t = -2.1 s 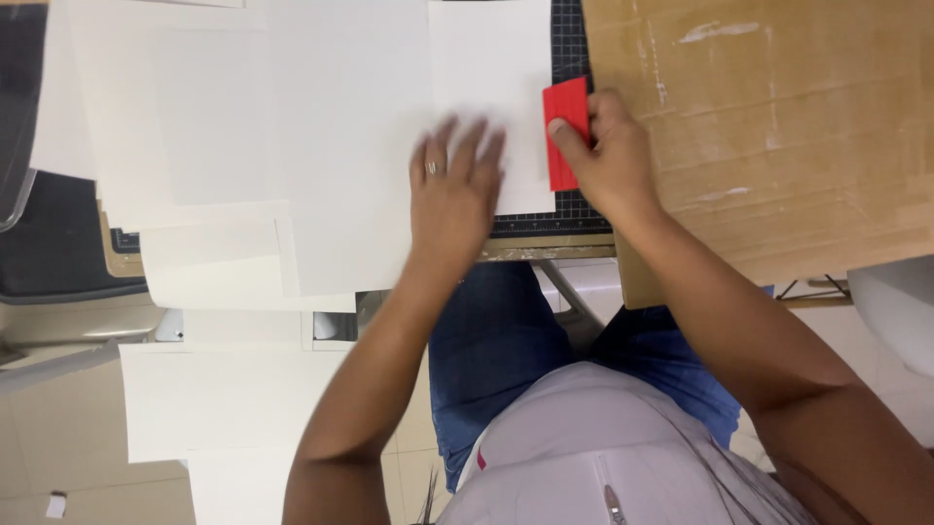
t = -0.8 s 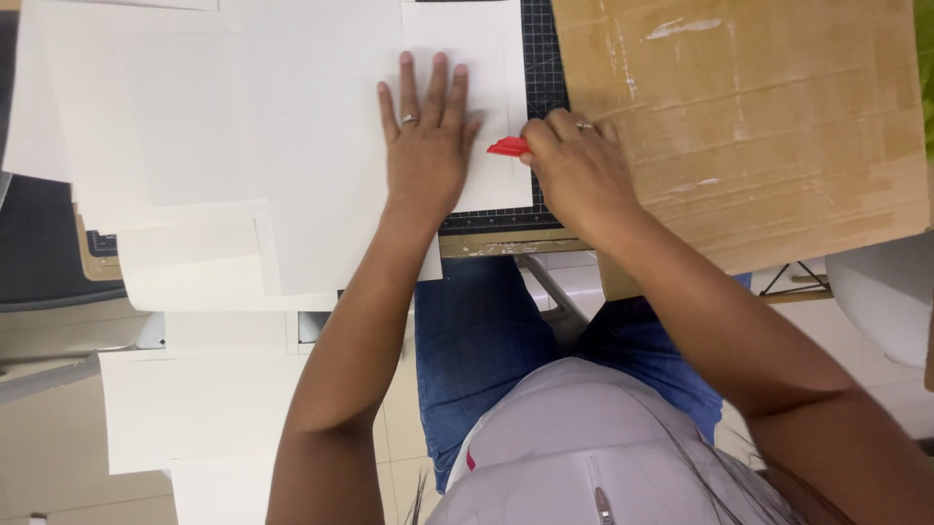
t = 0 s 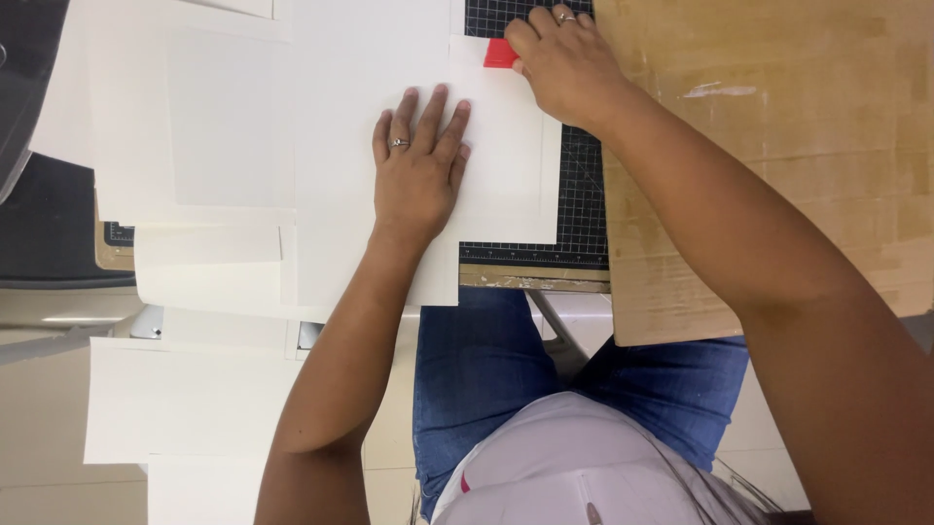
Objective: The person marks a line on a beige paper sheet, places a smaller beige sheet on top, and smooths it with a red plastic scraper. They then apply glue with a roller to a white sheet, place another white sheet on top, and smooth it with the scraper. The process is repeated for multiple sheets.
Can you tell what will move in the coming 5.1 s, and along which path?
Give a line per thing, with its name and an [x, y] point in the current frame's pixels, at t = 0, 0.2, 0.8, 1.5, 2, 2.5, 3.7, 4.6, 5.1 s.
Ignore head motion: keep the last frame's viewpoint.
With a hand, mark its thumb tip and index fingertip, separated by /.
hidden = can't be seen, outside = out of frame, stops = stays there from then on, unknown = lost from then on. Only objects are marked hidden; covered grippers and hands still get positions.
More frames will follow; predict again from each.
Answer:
red plastic scraper: [504, 54] [487, 52] [469, 51] [468, 53] [466, 63] [469, 208] [511, 80] [570, 187] [555, 101]
left hand: [465, 146]/[465, 103] [464, 144]/[465, 102] [464, 146]/[465, 104] [439, 146]/[445, 112] [418, 138]/[419, 103] [420, 137]/[416, 106] [420, 136]/[418, 105] [434, 129]/[432, 92] [434, 130]/[432, 91]
right hand: [520, 59]/[523, 49] [504, 57]/[501, 44] [498, 61]/[485, 44] [510, 60]/[487, 47] [520, 85]/[486, 62] [501, 200]/[482, 190] [550, 99]/[527, 84] [564, 170]/[582, 193] [555, 75]/[558, 103]

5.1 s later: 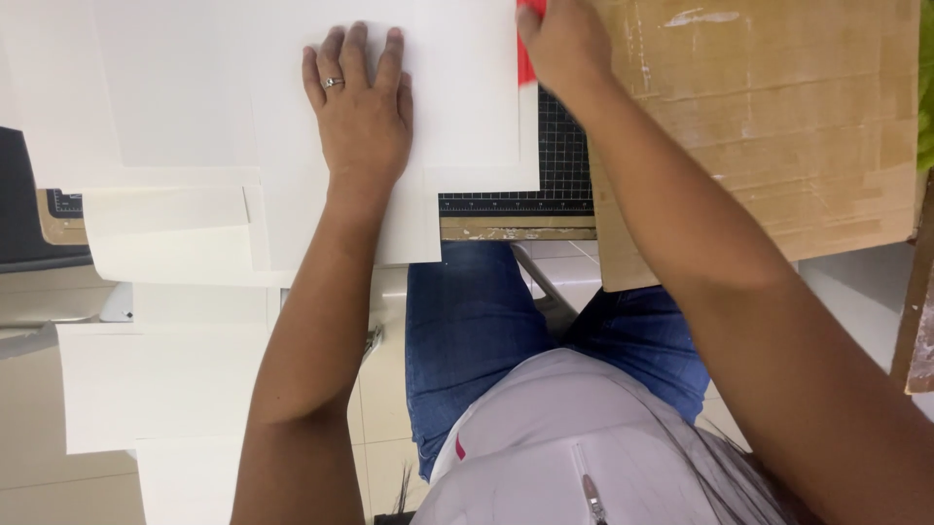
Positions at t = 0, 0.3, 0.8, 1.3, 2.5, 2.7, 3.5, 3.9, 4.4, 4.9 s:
red plastic scraper: [528, 39] [535, 91] [500, 143] outside outside outside outside [441, 92] [433, 153] [437, 167]
left hand: [400, 75]/[395, 30] [398, 73]/[393, 29] [397, 74]/[386, 34] [398, 76]/[386, 35] [401, 90]/[389, 41] [403, 91]/[389, 41] [401, 93]/[387, 50] [400, 100]/[387, 58] [396, 114]/[384, 71] [397, 116]/[385, 73]
right hand: [526, 10]/[532, 41] [524, 79]/[539, 95] [517, 140]/[516, 133] outside unknown

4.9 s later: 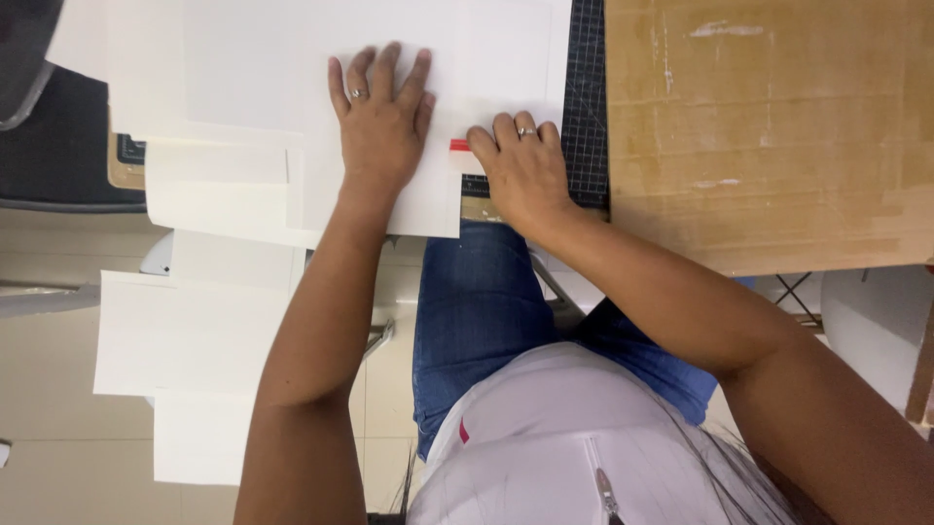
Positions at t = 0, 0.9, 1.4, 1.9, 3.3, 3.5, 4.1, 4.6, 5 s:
red plastic scraper: [463, 144] [486, 53] outside outside outside outside [642, 25] stops
cross-shaped white sheet with beige backing: [382, 55] [382, 55] [382, 55] [382, 55] [356, 80] [356, 76] [243, 150] outside [182, 404]
left hand: [431, 93]/[425, 52] [432, 91]/[426, 48] [430, 110]/[424, 73] [430, 152]/[427, 113] [362, 221]/[353, 238] [387, 208]/[384, 227] [228, 277]/[210, 250] outside [268, 428]/[262, 406]

